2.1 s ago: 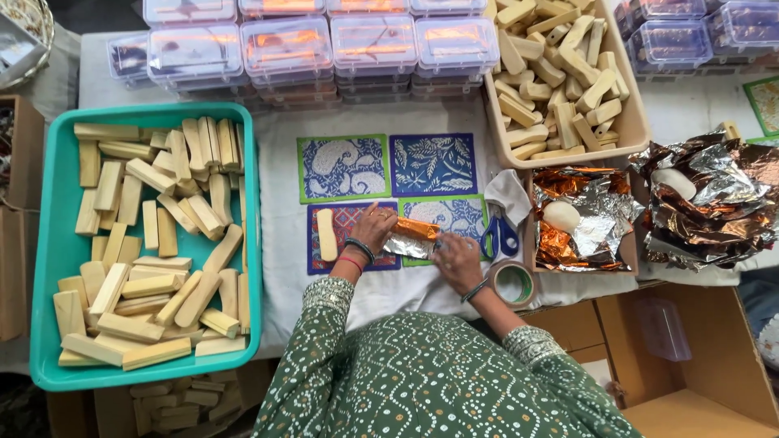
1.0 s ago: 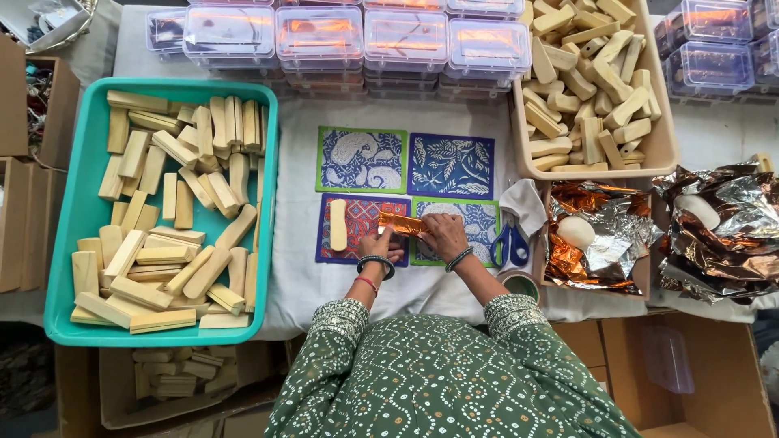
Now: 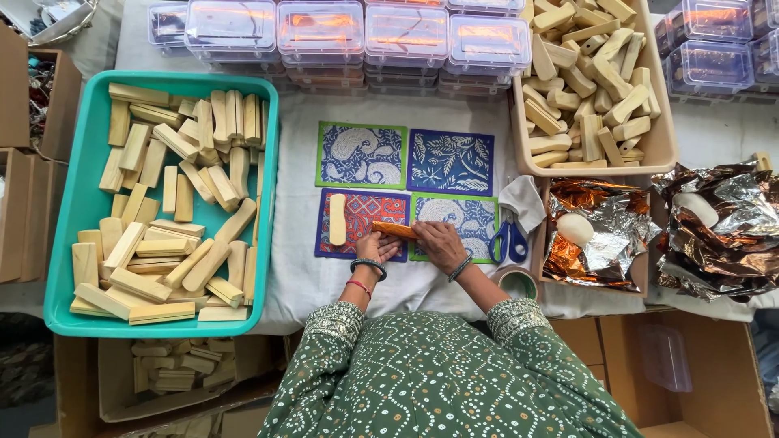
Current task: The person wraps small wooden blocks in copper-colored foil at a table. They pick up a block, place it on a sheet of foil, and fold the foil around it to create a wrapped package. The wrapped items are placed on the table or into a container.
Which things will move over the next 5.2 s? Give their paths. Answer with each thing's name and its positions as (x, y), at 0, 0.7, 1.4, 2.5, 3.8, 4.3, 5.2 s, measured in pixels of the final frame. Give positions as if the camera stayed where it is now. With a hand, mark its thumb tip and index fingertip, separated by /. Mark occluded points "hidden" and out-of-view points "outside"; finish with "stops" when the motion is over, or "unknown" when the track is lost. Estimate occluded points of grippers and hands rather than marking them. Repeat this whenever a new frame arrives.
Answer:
copper foil-wrapped block: (396, 230) (402, 229) (385, 225) (297, 213) stops
pale wooden block: (337, 219) (337, 219) (337, 219) (337, 219) (402, 208) (400, 204) (399, 202)
left hand: (378, 230)/(386, 230) (389, 229)/(383, 221) (371, 219)/(367, 215) (290, 227)/(282, 241) (397, 232)/(384, 201) stops
right hand: (419, 242)/(414, 222) (418, 242)/(424, 218) (404, 240)/(401, 239) (368, 223)/(374, 208) (579, 249)/(580, 245) (605, 242)/(620, 246) (629, 225)/(630, 230)

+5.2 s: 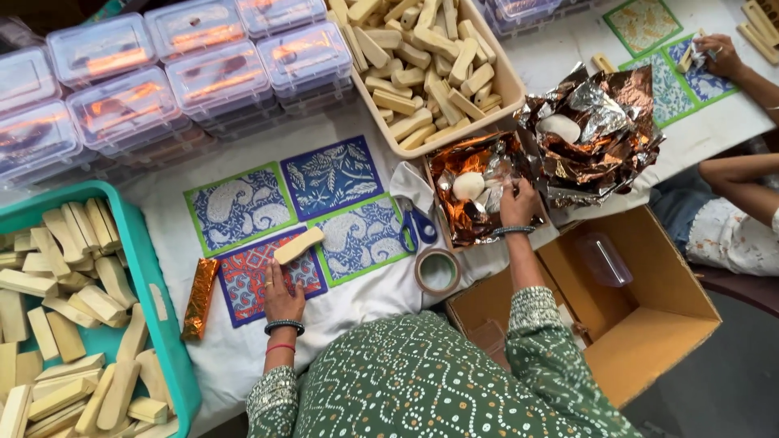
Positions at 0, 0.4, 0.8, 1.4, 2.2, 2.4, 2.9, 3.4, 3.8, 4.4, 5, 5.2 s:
pale wooden block: (298, 245) (297, 242) (306, 240) (296, 259) (296, 259) (296, 259) (296, 259) (296, 259) (296, 259) (326, 229) (294, 258) (312, 239)
copper and silver foil sheet: (497, 180) (496, 176) (496, 172) (465, 176) (354, 248) (324, 270) (316, 286) (292, 288) (279, 283) (299, 282) (305, 238) (312, 250)
white oval stone: (469, 185) (469, 185) (479, 190) (480, 198) (486, 209) stops
left hand: (299, 282)/(271, 257) (299, 279)/(271, 256) (325, 251)/(303, 231) (441, 195)/(446, 188) (339, 241)/(339, 228) (313, 259)/(316, 255) (277, 278)/(282, 264) (268, 279)/(288, 266) (260, 285)/(265, 287) (277, 284)/(280, 282) (320, 245)/(319, 240) (301, 252)/(291, 240)
right hand: (507, 178)/(510, 182) (503, 187)/(508, 178) (472, 202)/(489, 173) (473, 208)/(487, 175) (393, 228)/(392, 212) (334, 270)/(326, 252) (334, 260)/(332, 250) (324, 304)/(324, 305) (344, 320)/(337, 316) (339, 237)/(337, 222) (304, 277)/(299, 260) (318, 255)/(320, 240)

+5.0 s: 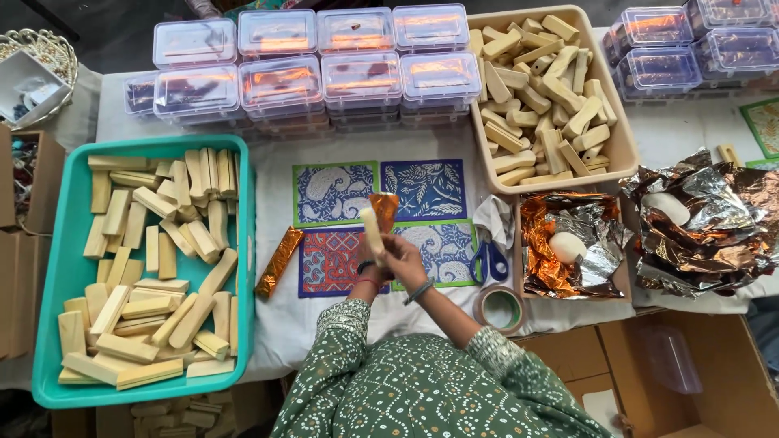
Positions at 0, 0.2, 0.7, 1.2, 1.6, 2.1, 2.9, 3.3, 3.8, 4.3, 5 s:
pale wooden block: (372, 234) (389, 224) (392, 229) (382, 225) (374, 216) (374, 218) (376, 217) (371, 217) (373, 227) (375, 226) (380, 226)
copper and silver foil sheet: (382, 221) (384, 235) (375, 229) (376, 249) (375, 247) (375, 248) (377, 245) (373, 247) (375, 248) stops
left hand: (390, 233)/(389, 229) (373, 234)/(367, 221) (369, 240)/(365, 226) (412, 306)/(414, 289) stops
right hand: (378, 252)/(376, 237) (390, 239)/(395, 228) (394, 244)/(403, 229) (396, 235)/(393, 219) (390, 223)/(383, 209) (388, 226)/(382, 209) (388, 207)/(385, 195) (377, 220)/(370, 203) (383, 234)/(374, 218) (380, 233)/(375, 216) (394, 213)/(393, 208)

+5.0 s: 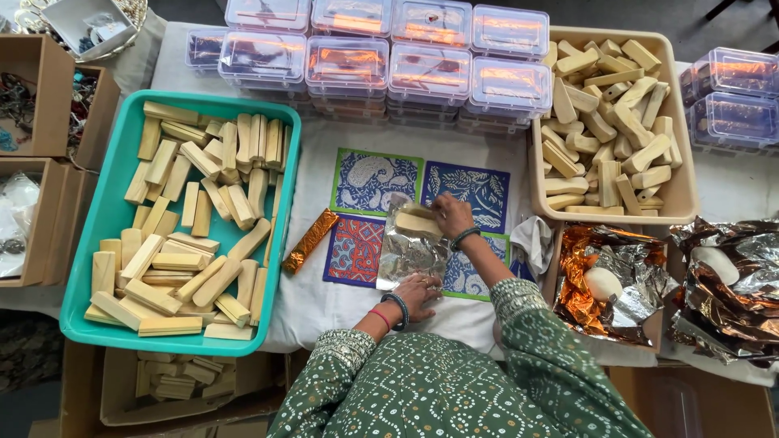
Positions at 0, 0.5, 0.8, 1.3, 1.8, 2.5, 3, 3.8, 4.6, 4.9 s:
copper and silver foil sheet: (414, 246) (408, 250) (415, 254) (424, 239) (414, 239) (410, 237) (407, 215) stops
left hand: (434, 314)/(442, 295) (433, 308)/(437, 294) (407, 223)/(403, 216) (417, 231)/(413, 214) (406, 232)/(408, 209) (418, 276)/(412, 262) (375, 250)/(360, 240) (411, 227)/(405, 223) (410, 221)/(399, 217) (410, 220)/(404, 217)
right hand: (434, 213)/(434, 208) (427, 242)/(424, 236) (430, 244)/(424, 235) (458, 234)/(460, 230) (430, 234)/(430, 215) (428, 234)/(431, 215) (429, 226)/(430, 213) stops

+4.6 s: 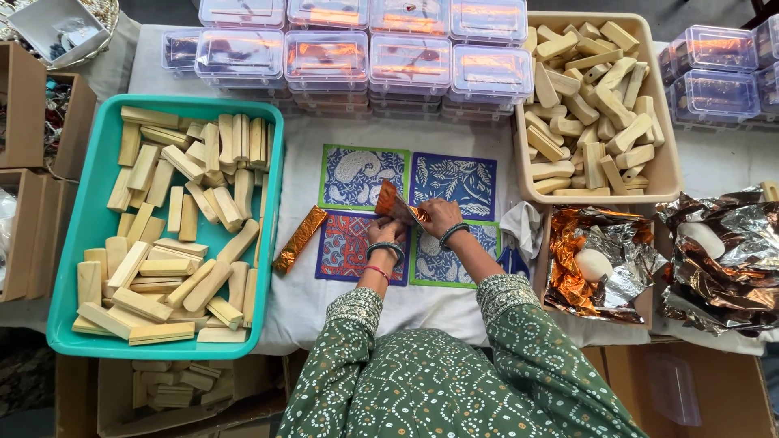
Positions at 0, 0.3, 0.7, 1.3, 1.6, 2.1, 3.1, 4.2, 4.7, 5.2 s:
copper and silver foil sheet: (397, 206) (398, 207) (394, 238) (408, 232) (412, 230) (409, 231) (394, 234) (392, 233) (391, 235) (399, 228)
left hand: (400, 218)/(389, 215) (400, 217)/(394, 214) (420, 295)/(420, 296) (404, 221)/(405, 200) (396, 222)/(403, 206) (399, 218)/(406, 208) (429, 298)/(427, 271) (425, 304)/(427, 274) (427, 301)/(428, 270) (391, 226)/(399, 226)

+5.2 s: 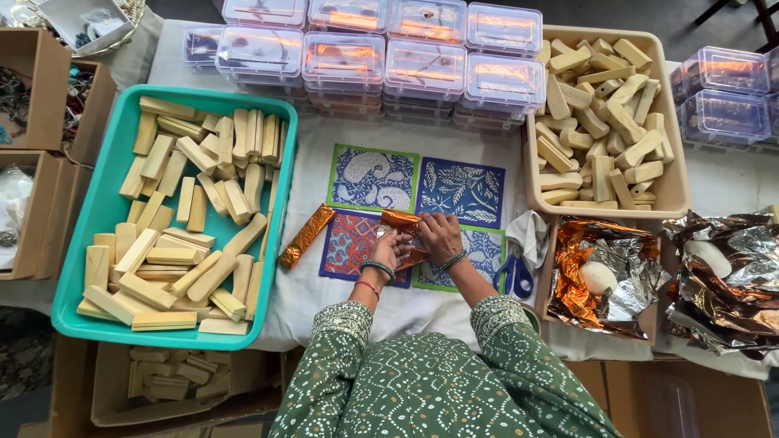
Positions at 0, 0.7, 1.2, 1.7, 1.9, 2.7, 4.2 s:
left hand: (394, 230)/(402, 230) (384, 231)/(396, 225) (423, 258)/(417, 244) (439, 316)/(440, 287) (438, 317)/(439, 288) (437, 320)/(440, 291) (394, 223)/(398, 216)

